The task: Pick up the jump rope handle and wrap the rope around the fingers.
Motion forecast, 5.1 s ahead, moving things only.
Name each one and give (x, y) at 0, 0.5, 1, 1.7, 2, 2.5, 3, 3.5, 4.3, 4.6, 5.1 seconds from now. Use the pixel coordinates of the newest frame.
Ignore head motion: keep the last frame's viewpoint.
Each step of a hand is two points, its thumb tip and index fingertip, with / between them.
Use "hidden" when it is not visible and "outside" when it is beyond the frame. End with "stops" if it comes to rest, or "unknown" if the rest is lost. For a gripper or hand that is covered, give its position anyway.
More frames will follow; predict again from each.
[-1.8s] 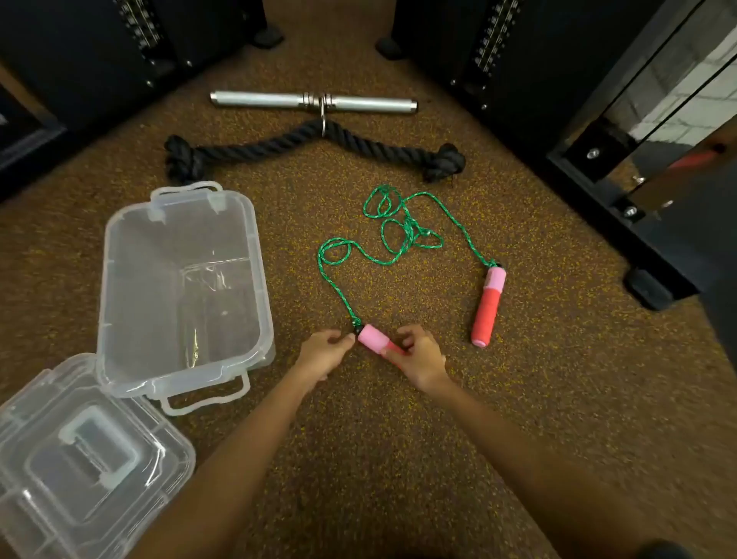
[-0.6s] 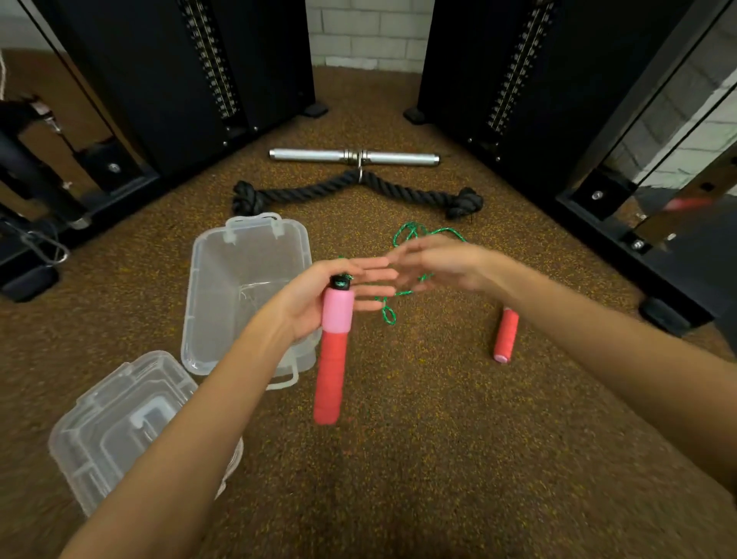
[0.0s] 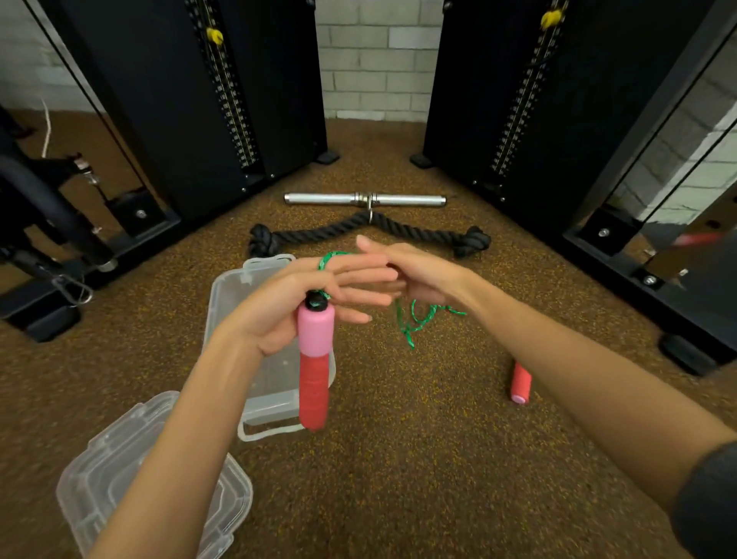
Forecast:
green jump rope with pink and red handles: (316, 326) (328, 377) (366, 415) (334, 360) (322, 334) (308, 341) (356, 375) (353, 396) (337, 403) (334, 409) (344, 390)
left hand: (346, 300)/(391, 269) (382, 338)/(407, 301) (413, 356)/(457, 322) (347, 311)/(388, 245) (311, 281)/(332, 211) (283, 261)/(312, 242) (315, 257)/(400, 275) (391, 299)/(428, 281) (373, 338)/(415, 321) (385, 344)/(414, 297) (369, 331)/(405, 288)
right hand: (347, 245)/(356, 290) (427, 184)/(454, 211) (408, 175)/(441, 205) (389, 263)/(408, 298) (393, 342)/(417, 379) (401, 395)/(442, 417) (364, 260)/(375, 286) (366, 231)/(371, 241) (380, 258)/(400, 291) (389, 253)/(399, 272) (382, 286)/(387, 307)

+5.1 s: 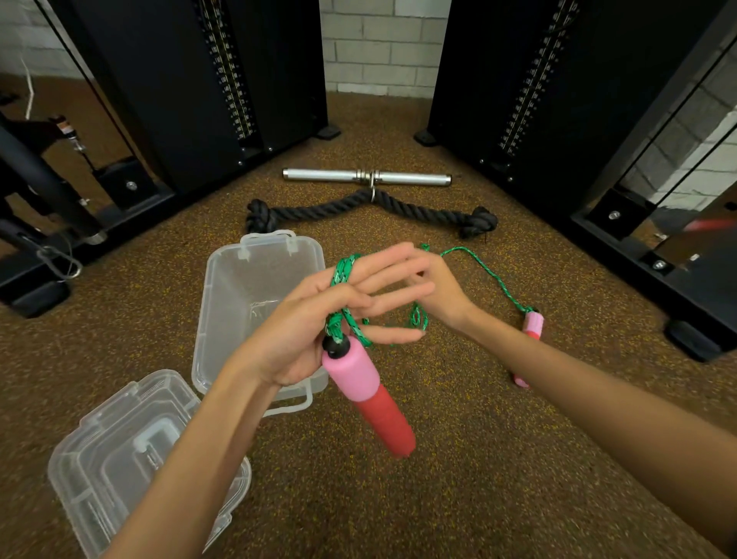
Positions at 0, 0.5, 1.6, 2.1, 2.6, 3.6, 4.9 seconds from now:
green jump rope with pink and red handles: (350, 369) (331, 319) (335, 348) (350, 367) (346, 375) (341, 377) (309, 318)
left hand: (380, 306)/(421, 260) (304, 221)/(328, 194) (351, 253)/(365, 222) (352, 244)/(422, 251) (397, 283)/(434, 272) (388, 291)/(426, 277) (300, 205)/(312, 153)
right hand: (389, 262)/(394, 284) (382, 345)/(395, 367) (378, 384)/(385, 386) (376, 265)/(380, 264) (374, 244)/(403, 243) (400, 206)/(420, 235) (386, 337)/(400, 358)

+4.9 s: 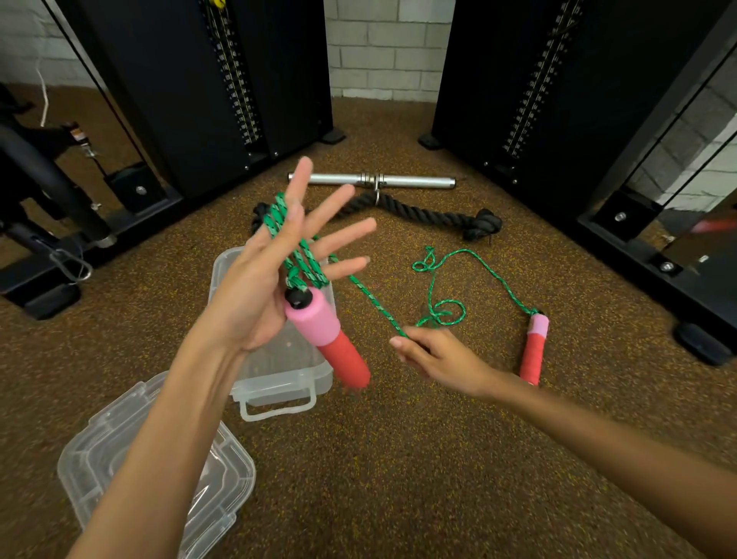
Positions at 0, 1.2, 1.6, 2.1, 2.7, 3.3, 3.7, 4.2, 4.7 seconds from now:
green jump rope with pink and red handles: (312, 318) (338, 369) (337, 373) (340, 377) (348, 357) (338, 342) (331, 351) (348, 364) (345, 384)
left hand: (302, 206)/(314, 156) (376, 255)/(407, 223) (386, 273)/(416, 244) (390, 269)/(426, 244) (356, 246)/(389, 218) (340, 256)/(353, 224) (346, 265)/(381, 253) (329, 243)/(403, 257) (382, 277)/(412, 263)
right hand: (389, 338)/(403, 359) (361, 213)/(377, 216) (370, 222)/(381, 224) (374, 217)/(385, 230) (371, 291)/(360, 304) (370, 371)/(392, 376) (382, 348)/(388, 363) (369, 235)/(375, 235) (361, 242)/(367, 250)

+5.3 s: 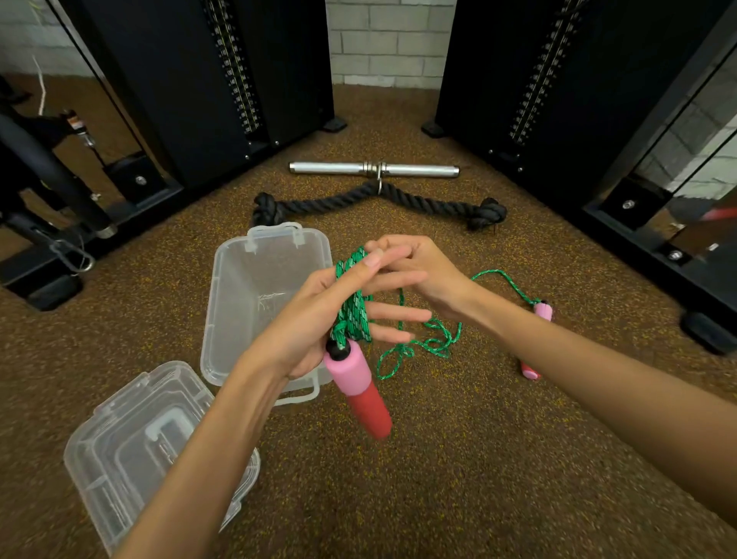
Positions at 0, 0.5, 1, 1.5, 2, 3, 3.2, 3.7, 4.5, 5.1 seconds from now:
green jump rope with pink and red handles: (348, 369) (341, 361) (336, 353) (330, 312) (334, 315) (336, 352) (332, 355) (325, 357) (310, 332) (306, 319)
left hand: (381, 259)/(418, 251) (361, 244)/(396, 223) (372, 252)/(403, 225) (337, 208)/(343, 180) (307, 188)/(343, 203) (396, 287)/(388, 328) (382, 280)/(407, 267) (377, 270)/(408, 265) (337, 229)/(379, 213) (318, 214)/(357, 188)
right hand: (364, 252)/(370, 276) (381, 255)/(380, 274) (384, 247)/(380, 263) (374, 312)/(363, 306) (367, 350)/(354, 328) (360, 230)/(383, 229) (357, 228)/(376, 228) (366, 220)/(366, 224) (406, 272)/(406, 291) (438, 320)/(446, 318)

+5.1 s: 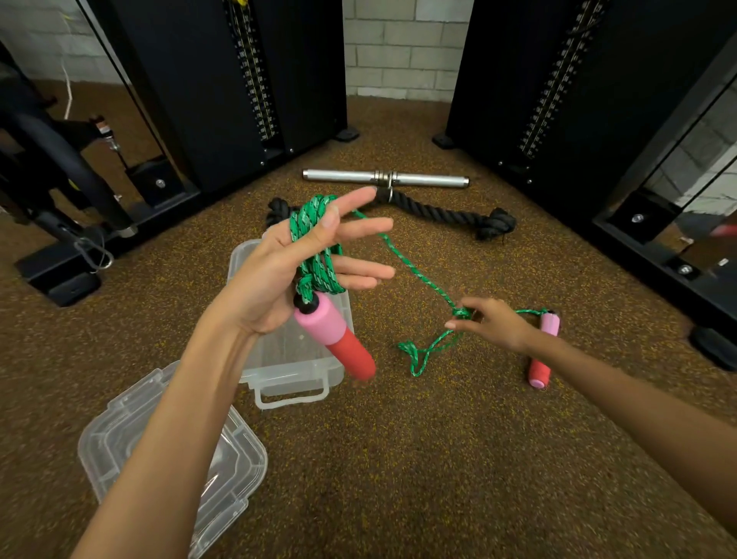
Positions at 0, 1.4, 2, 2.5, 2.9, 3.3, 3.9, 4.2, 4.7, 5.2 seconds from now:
green jump rope with pink and red handles: (320, 319) (319, 317) (326, 322) (332, 321) (330, 318) (338, 326) (338, 340) (339, 347) (342, 350) (346, 341)
left hand: (341, 217)/(378, 194) (334, 213)/(371, 186) (344, 220)/(381, 194) (346, 219)/(375, 184) (296, 191)/(353, 190) (269, 200)/(387, 212) (370, 243)/(409, 232) (391, 259)/(427, 258) (389, 282)/(418, 243) (385, 269)/(408, 213)
right hand: (447, 326)/(455, 324) (467, 350)/(452, 321) (368, 282)/(342, 261) (380, 292)/(370, 308) (376, 360)/(363, 368) (378, 320)/(371, 331) (405, 104)/(394, 137) (382, 117)/(380, 141) (363, 204)/(368, 213) (376, 251)/(374, 269)

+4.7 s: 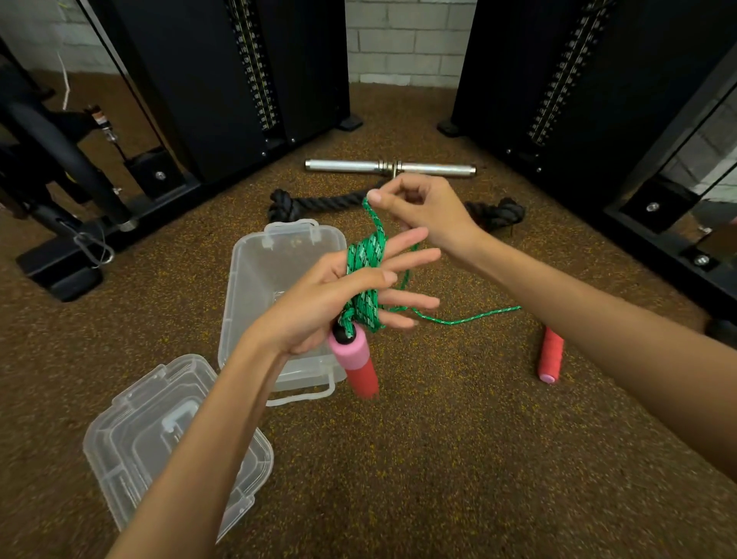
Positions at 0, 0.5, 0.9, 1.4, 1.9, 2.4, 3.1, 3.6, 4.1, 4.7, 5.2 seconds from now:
green jump rope with pink and red handles: (349, 348) (352, 338) (352, 325) (326, 306) (342, 323) (358, 339) (353, 347) (351, 348) (349, 323) (342, 304) (338, 303)
left hand: (398, 277)/(429, 236) (394, 264)/(419, 203) (352, 196)/(386, 159) (275, 175)/(322, 155) (311, 188)/(362, 172) (362, 199)/(412, 195) (399, 231)/(430, 208) (404, 245)/(439, 224) (376, 197)/(414, 161) (342, 168)/(372, 120) (270, 158)/(342, 137)
right hand: (370, 195)/(374, 204) (382, 244)/(381, 262) (399, 292)/(407, 320) (397, 368)/(414, 396) (387, 345)/(419, 371) (393, 211)/(398, 229) (385, 191)/(401, 199) (389, 189)/(389, 201) (407, 237)/(422, 269) (404, 316)/(413, 341) (416, 374)/(396, 351)

